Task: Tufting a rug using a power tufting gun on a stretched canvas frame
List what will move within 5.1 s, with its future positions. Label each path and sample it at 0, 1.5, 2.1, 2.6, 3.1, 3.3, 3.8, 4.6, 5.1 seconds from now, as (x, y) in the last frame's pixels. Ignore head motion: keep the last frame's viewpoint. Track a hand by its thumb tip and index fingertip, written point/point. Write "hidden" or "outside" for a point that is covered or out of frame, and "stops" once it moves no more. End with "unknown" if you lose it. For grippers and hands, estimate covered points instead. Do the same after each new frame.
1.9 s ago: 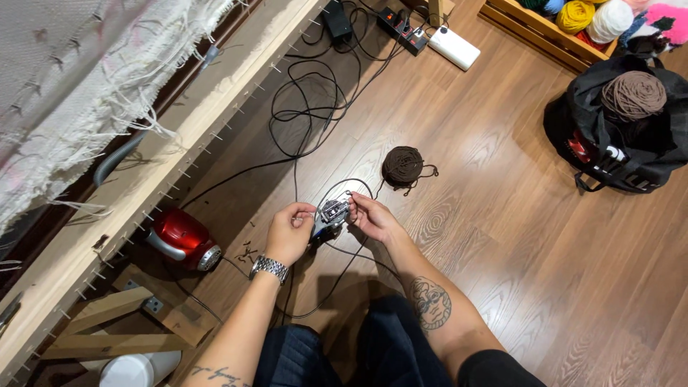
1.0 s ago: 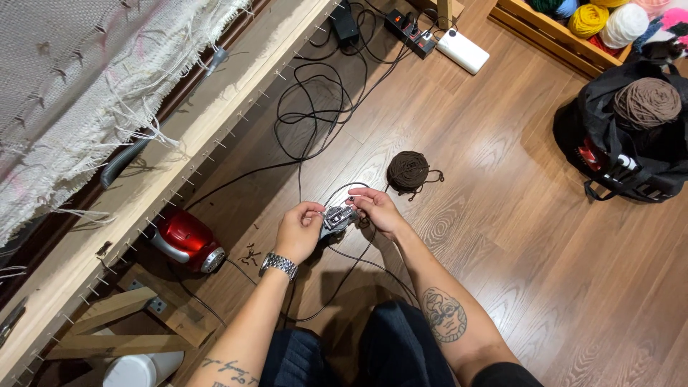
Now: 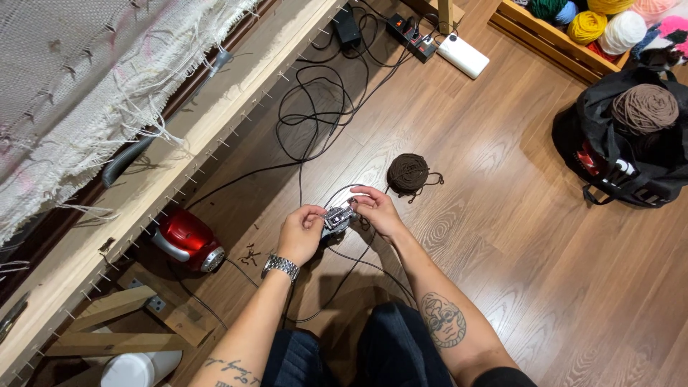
left hand: (319, 223)/(326, 215) (326, 230)/(328, 223) (327, 229)/(331, 224) (328, 229)/(330, 224) (336, 225)/(330, 212) (349, 217)/(345, 205) (357, 209)/(356, 212) (360, 209)/(362, 202) (368, 206)/(368, 208)
right hand: (351, 207)/(352, 189) (360, 201)/(359, 195) (352, 213)/(349, 202) (348, 216)/(347, 208) (349, 213)/(345, 208) (362, 204)/(358, 201) (371, 206)/(369, 194) (374, 209)/(365, 193) (377, 208)/(373, 196)

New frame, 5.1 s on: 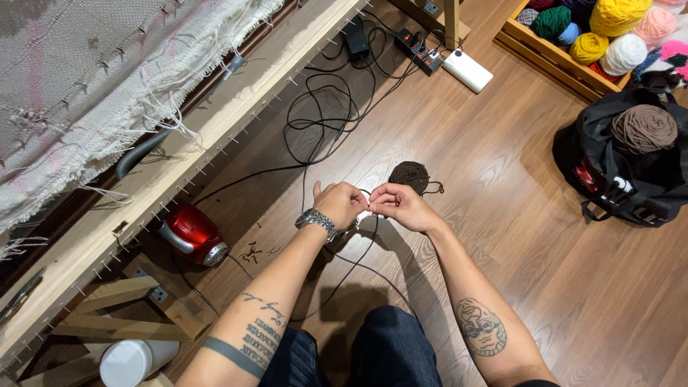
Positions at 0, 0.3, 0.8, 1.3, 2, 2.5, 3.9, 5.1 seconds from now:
wire yarn threader with red tassel: hidden hidden hidden hidden hidden hidden (177, 81) (194, 91)
dark brown yarn strand: (368, 202) (363, 197) (352, 201) (343, 205) (339, 211) hidden (331, 205) hidden
left hand: (363, 207)/(364, 209) (360, 195)/(360, 198) (341, 205)/(343, 202) (320, 231)/(319, 226) (283, 242)/(285, 244) (218, 269)/(221, 266) (281, 258)/(262, 222) (282, 279)/(278, 290)
right hand: (372, 209)/(369, 198) (367, 205)/(364, 194) (362, 206)/(362, 193) (352, 211)/(352, 198) (349, 221)/(344, 209) (349, 212)/(344, 191) outside (515, 215)/(501, 198)

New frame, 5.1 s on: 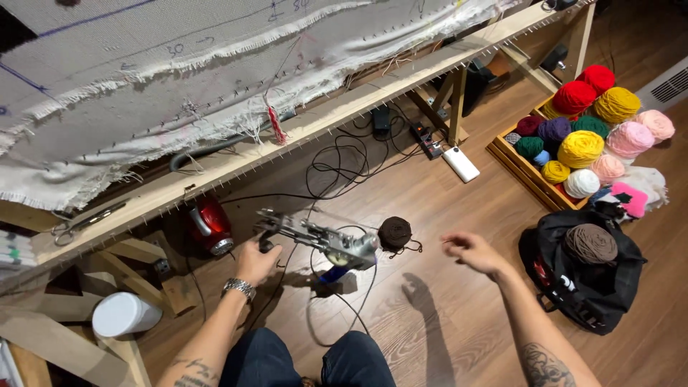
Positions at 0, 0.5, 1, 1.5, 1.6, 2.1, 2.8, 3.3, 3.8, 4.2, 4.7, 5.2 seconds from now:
silver and blue tufting gun: (328, 242) (355, 184) (325, 168) (279, 136) (285, 140) (302, 172) (333, 165) (363, 160) (338, 151) (296, 108) (284, 73) (277, 73)
dark brown yarn strand: hidden hidden (244, 257) (155, 285) (163, 278) (231, 272) (199, 285) (199, 292) (191, 272) (170, 220) (143, 183) (138, 183)
left hand: (281, 252)/(275, 261) (268, 229)/(266, 235) (206, 226)/(194, 243) (86, 258)/(104, 222) (100, 257)/(113, 224) (214, 225)/(215, 210) (197, 247)/(204, 242) (184, 255)/(194, 262) (172, 231)/(185, 239) (130, 167)/(143, 150) (80, 118)/(98, 101) (77, 119)/(95, 99)
right hand: (447, 250)/(443, 238) (364, 256)/(368, 222) (294, 286)/(312, 233) (174, 363)/(213, 327) (172, 384)/(216, 345) outside/(218, 367) (226, 375)/(254, 372) (278, 339)/(292, 323) (228, 338)/(254, 312) (125, 301)/(133, 341) (114, 241)/(105, 239) (93, 241)/(78, 250)

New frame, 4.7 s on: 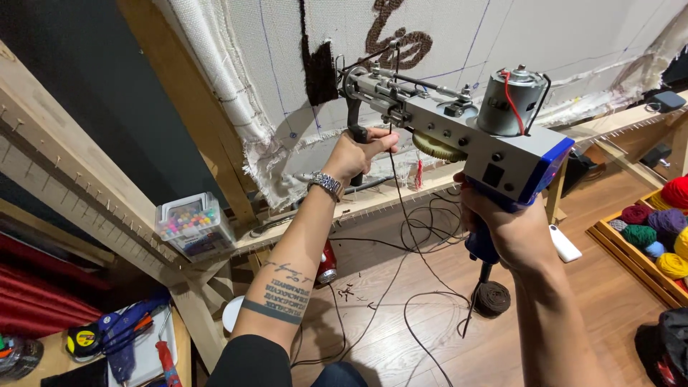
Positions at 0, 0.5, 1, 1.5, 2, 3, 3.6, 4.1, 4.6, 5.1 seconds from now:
silver and blue tufting gun: (460, 134) (453, 134) (433, 130) (408, 134) (407, 132) (429, 115) (465, 160) (478, 183) (497, 198) (517, 200)
dark brown yarn strand: (398, 185) (394, 185) (399, 174) (393, 185) hidden hidden (392, 191) (399, 205) (409, 214) (443, 207)
left hand: (396, 139)/(393, 133) (392, 140)/(390, 132) (389, 130)/(385, 124) (373, 123)/(367, 122) (369, 115)/(364, 107) (385, 99)/(381, 92) (406, 147)/(408, 144) (413, 171)/(409, 177) (431, 190)/(428, 190) (335, 79)/(329, 64)
right hand: (459, 195)/(461, 191) (453, 192)/(452, 194) (431, 185)/(431, 180) (398, 188)/(394, 184) (393, 182)/(388, 175) (411, 181)/(412, 176) (459, 215)/(458, 207) (477, 241)/(471, 223) (496, 258)/(492, 246) (512, 255)/(506, 234)

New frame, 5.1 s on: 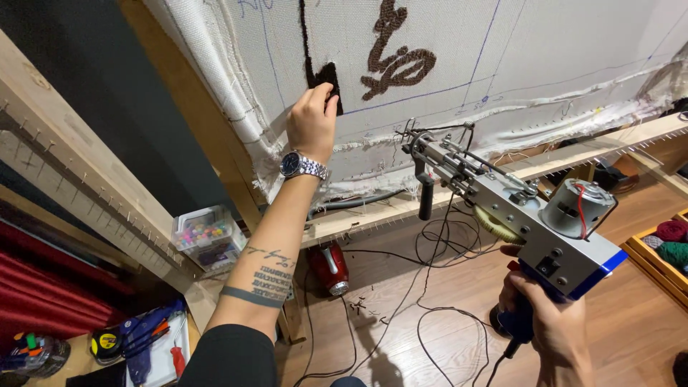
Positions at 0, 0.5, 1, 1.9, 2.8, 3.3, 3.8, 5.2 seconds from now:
silver and blue tufting gun: (518, 217) (515, 219) (502, 211) (455, 186) (439, 178) (405, 174) (403, 172) (400, 163)
dark brown yarn strand: (443, 224) (440, 224) (428, 221) (404, 215) (394, 210) (390, 224) (393, 224) hidden
left hand: (337, 97)/(331, 83) (345, 115)/(346, 117) (360, 131)/(354, 138) (404, 179)/(402, 183) (397, 172)/(394, 171) (366, 162)/(366, 156) (365, 154)/(359, 159) (360, 143)/(357, 143)
right hand: (512, 275)/(508, 252) (507, 277)/(502, 253) (498, 268)/(497, 250) (451, 232)/(451, 222) (431, 231)/(438, 236) (402, 220)/(412, 215) (397, 224)/(395, 220) (385, 215)/(380, 226)

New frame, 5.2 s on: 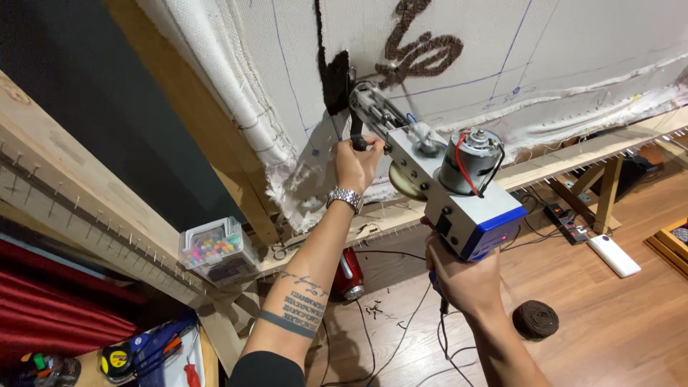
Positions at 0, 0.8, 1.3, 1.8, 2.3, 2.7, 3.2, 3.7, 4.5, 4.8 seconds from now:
silver and blue tufting gun: (432, 172) (433, 163) (431, 165) (435, 157) (435, 148) (463, 161) (513, 205) (535, 227) stops
dark brown yarn strand: hidden hidden hidden hidden hidden (427, 208) (470, 242) (467, 244) (468, 241) (473, 245)
left hand: (380, 146)/(376, 146) (377, 135)/(371, 134) (349, 132)/(367, 129) (352, 125)/(368, 124) (376, 119)/(371, 118) (349, 122)/(377, 128) (441, 178)/(440, 182) (434, 183)/(422, 164) (376, 130)/(378, 136) (383, 169)/(386, 165)
right hand: (427, 241)/(423, 256) (427, 232)/(422, 249) (427, 224)/(422, 212) (432, 214)/(429, 213) (431, 222)/(424, 232) (454, 244)/(458, 232) (514, 294)/(525, 261) (535, 296)/(535, 280) (538, 295)/(537, 278) (535, 296)/(531, 278)

